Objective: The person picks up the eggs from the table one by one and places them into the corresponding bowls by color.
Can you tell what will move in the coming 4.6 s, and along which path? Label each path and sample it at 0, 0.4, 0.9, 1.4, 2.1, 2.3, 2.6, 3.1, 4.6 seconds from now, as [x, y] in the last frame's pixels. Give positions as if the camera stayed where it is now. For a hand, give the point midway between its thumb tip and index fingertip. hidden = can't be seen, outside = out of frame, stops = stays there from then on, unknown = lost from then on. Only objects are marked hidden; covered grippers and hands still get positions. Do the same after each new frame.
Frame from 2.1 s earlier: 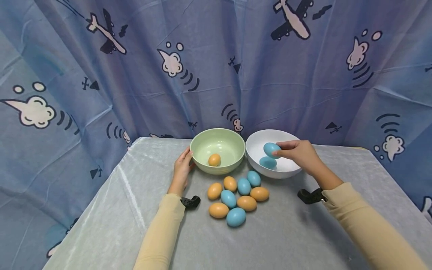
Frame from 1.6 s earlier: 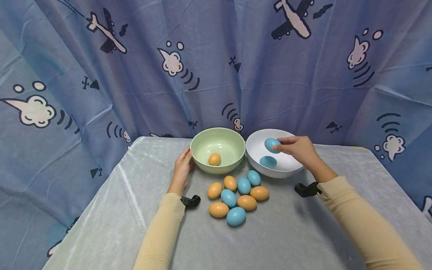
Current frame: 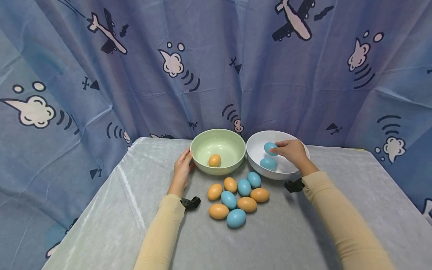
right hand: [280, 147] [279, 149] [279, 152] [279, 153] [280, 147] [278, 144] [274, 146] [275, 155] [269, 186]

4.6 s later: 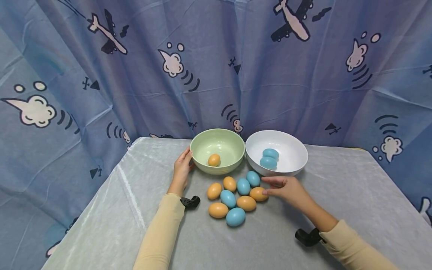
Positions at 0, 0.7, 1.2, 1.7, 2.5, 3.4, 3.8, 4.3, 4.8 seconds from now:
orange egg: [259, 194] [259, 194] [258, 194] [258, 195] [259, 185] [241, 164] [233, 156] [227, 151] [224, 149]
right hand: [268, 184] [267, 186] [266, 187] [265, 191] [264, 181] [247, 161] [240, 153] [234, 149] [232, 146]

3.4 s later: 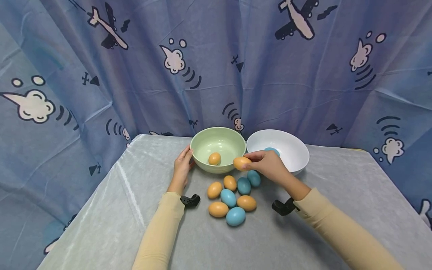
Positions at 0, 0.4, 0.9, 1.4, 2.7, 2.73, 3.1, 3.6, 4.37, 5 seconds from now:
orange egg: [242, 164] [234, 155] [228, 150] [225, 148] [223, 155] [223, 155] [223, 159] [220, 161] stops
right hand: [249, 160] [241, 152] [235, 148] [233, 145] [230, 153] [230, 153] [231, 155] [231, 153] [252, 178] [257, 193]

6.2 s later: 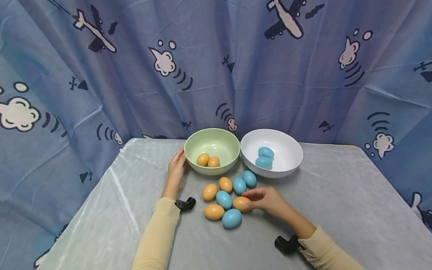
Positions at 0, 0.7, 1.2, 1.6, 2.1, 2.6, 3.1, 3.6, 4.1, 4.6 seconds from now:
orange egg: [242, 204] [242, 203] [246, 201] [248, 196] [244, 183] [234, 164] [231, 156] [223, 149] [216, 146] [214, 146]
right hand: [250, 200] [250, 201] [254, 198] [256, 193] [253, 181] [244, 161] [240, 154] [232, 147] [226, 145] [222, 145]

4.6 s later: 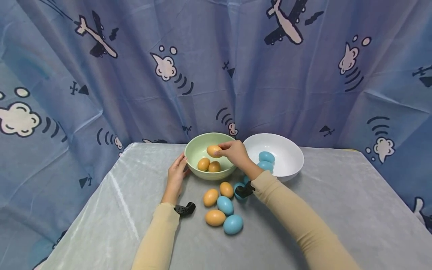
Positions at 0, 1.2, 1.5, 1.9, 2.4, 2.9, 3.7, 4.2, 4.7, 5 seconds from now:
orange egg: [215, 151] [214, 157] stops
right hand: [223, 149] [222, 155] [222, 157] [222, 157] [225, 159] [233, 182] [242, 211] [243, 217] [241, 222] [240, 222]

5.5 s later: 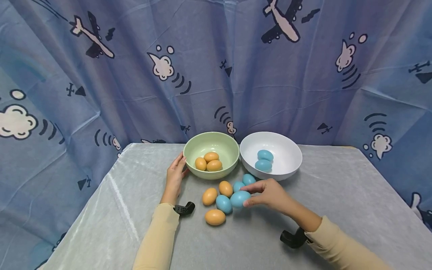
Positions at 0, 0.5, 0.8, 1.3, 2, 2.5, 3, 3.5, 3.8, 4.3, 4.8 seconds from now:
blue egg: [240, 200] [248, 176] [252, 161] [255, 153] [254, 156] [254, 160] [255, 160] [258, 163] stops
right hand: [249, 196] [256, 172] [261, 158] [264, 150] [262, 153] [262, 156] [262, 157] [261, 150] [254, 156] [245, 177] [239, 189]

